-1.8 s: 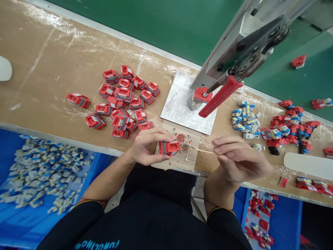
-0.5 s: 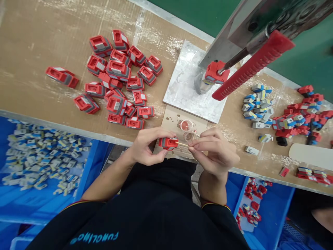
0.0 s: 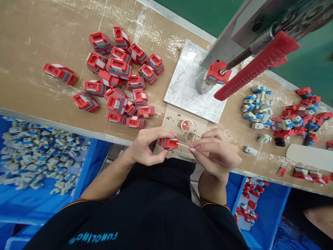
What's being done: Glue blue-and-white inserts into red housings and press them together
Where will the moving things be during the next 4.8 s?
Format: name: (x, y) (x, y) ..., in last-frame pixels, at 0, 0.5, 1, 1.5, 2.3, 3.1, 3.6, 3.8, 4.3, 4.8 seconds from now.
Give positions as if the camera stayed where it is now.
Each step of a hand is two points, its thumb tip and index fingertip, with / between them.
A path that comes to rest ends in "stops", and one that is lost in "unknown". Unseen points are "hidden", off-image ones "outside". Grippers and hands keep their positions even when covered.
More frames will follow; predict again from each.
red housing with grey stripes: (169, 143) (169, 143) (169, 143) (169, 143) (169, 143) (165, 138) (178, 157) (172, 163) (171, 163) (174, 157)
blue-and-white insert: (250, 151) (250, 151) (250, 151) (250, 151) (250, 151) (250, 151) (236, 164) (220, 186) (197, 174) (186, 167)
thin glue stick: (184, 145) (179, 148) (181, 148) (181, 148) (183, 148) (195, 142) stops
left hand: (166, 149)/(177, 139) (166, 148)/(177, 140) (166, 149)/(178, 140) (166, 148)/(177, 140) (166, 148)/(176, 141) (163, 142)/(167, 133) (173, 170)/(180, 146) (168, 176)/(173, 147) (166, 172)/(173, 150) (174, 163)/(170, 170)
right hand: (189, 145)/(192, 152) (185, 147)/(188, 155) (186, 147)/(188, 153) (187, 148)/(188, 154) (187, 148)/(192, 154) (255, 148)/(254, 145) (225, 163)/(243, 165) (206, 193)/(222, 184) (193, 176)/(200, 181) (181, 170)/(184, 168)

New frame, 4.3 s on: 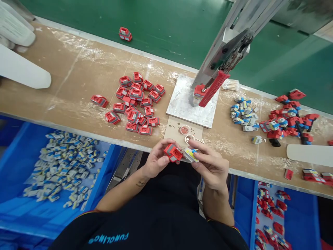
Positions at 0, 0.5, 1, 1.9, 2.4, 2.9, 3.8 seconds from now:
red housing with grey stripes: (173, 153) (175, 150) (175, 152) (160, 145) (148, 125) (159, 96) (201, 92)
blue-and-white insert: (191, 155) (184, 153) (182, 158) (154, 148) (146, 132) (159, 103) hidden
red press lever handle: (213, 89) (213, 89) (213, 89) (213, 89) hidden outside outside
red housing with insert fitted: (200, 91) (200, 91) (200, 91) (200, 91) (200, 91) (201, 92) (275, 38)
left hand: (169, 158)/(174, 145) (176, 157)/(173, 157) (173, 159)/(174, 166) (143, 142)/(158, 137) (142, 132)/(146, 120) (165, 106)/(157, 100) (201, 99)/(199, 91)
right hand: (190, 161)/(191, 155) (181, 158)/(181, 150) (178, 164)/(183, 160) (171, 157)/(165, 152) unknown

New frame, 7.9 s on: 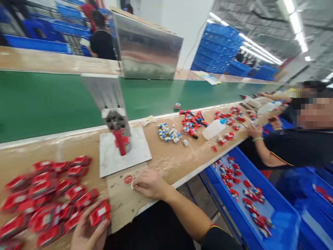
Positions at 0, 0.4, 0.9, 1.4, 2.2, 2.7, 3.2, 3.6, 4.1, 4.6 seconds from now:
thin glue stick: hidden (134, 185) (137, 185) (136, 183) (116, 209) (114, 209) (133, 182) (133, 190) (112, 212) (133, 184)
red housing with grey stripes: (100, 213) (99, 215) (97, 213) (103, 212) (114, 215) (115, 216) (109, 216) (114, 213) (116, 213) (112, 214)
left hand: (105, 217)/(97, 206) (105, 220)/(98, 208) (97, 219)/(99, 199) (111, 214)/(103, 202) (121, 222)/(119, 204) (120, 224)/(120, 205) (116, 221)/(114, 207) (119, 219)/(118, 206) (122, 221)/(120, 206) (117, 222)/(115, 207)
right hand: (129, 189)/(130, 188) (133, 186)/(132, 190) (135, 183)/(135, 186) (135, 183)/(136, 186) (124, 203)/(125, 205) (122, 203)/(123, 206) (136, 180)/(136, 183) (136, 187)/(138, 189) (119, 207)/(120, 210) (137, 182)/(138, 185)

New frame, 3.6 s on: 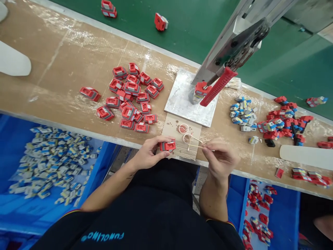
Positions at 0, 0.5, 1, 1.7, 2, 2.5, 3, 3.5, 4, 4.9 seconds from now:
thin glue stick: (196, 147) (178, 150) (191, 139) (180, 154) (185, 152) (193, 142) (181, 150) (188, 141) (192, 142) hidden
red housing with grey stripes: (168, 146) (170, 148) (166, 146) (170, 149) (168, 149) (166, 149) (168, 150) (162, 144) (160, 141) (149, 151)
blue-and-white insert: hidden hidden hidden hidden hidden hidden hidden hidden (235, 120) (246, 148)
left hand: (169, 153)/(172, 143) (171, 157)/(175, 146) (167, 154)/(171, 143) (172, 158)/(175, 148) (170, 156)/(173, 147) (170, 156)/(171, 147) (173, 159)/(174, 148) (165, 150)/(166, 142) (160, 146)/(158, 137) (155, 157)/(156, 142)
right hand: (199, 146)/(201, 149) (182, 151)/(184, 155) (194, 139)/(194, 143) (184, 154)/(186, 158) (194, 152)/(196, 156) (195, 142)/(196, 146) (185, 151)/(188, 156) (190, 144)/(191, 144) (231, 120)/(232, 116) (258, 150)/(253, 145)

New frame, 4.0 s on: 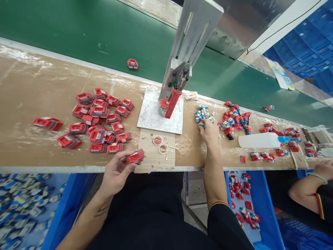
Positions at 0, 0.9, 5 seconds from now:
red housing with grey stripes: (136, 157) (125, 170) (73, 235)
blue-and-white insert: (202, 124) (208, 146) hidden
left hand: (135, 162)/(134, 153) (130, 174)/(132, 159) (79, 241)/(73, 220)
right hand: (199, 125)/(199, 122) (215, 146)/(212, 143) unknown

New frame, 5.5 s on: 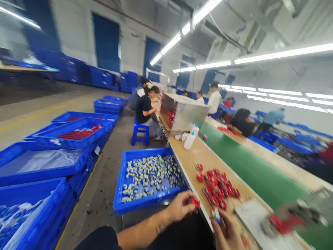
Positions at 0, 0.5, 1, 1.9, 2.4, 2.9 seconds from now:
red housing with grey stripes: (194, 203) (227, 217) (232, 219) (236, 220) (234, 217) (233, 214)
blue-and-white insert: (216, 216) (254, 243) (245, 225) (237, 228) (234, 225) (232, 222)
left hand: (199, 206)/(195, 200) (229, 223)/(228, 213) (233, 224)/(235, 216) (236, 234)/(239, 213) unknown
right hand: (209, 214)/(213, 208) outside/(252, 238) (241, 229)/(247, 218) (238, 236)/(233, 215) unknown

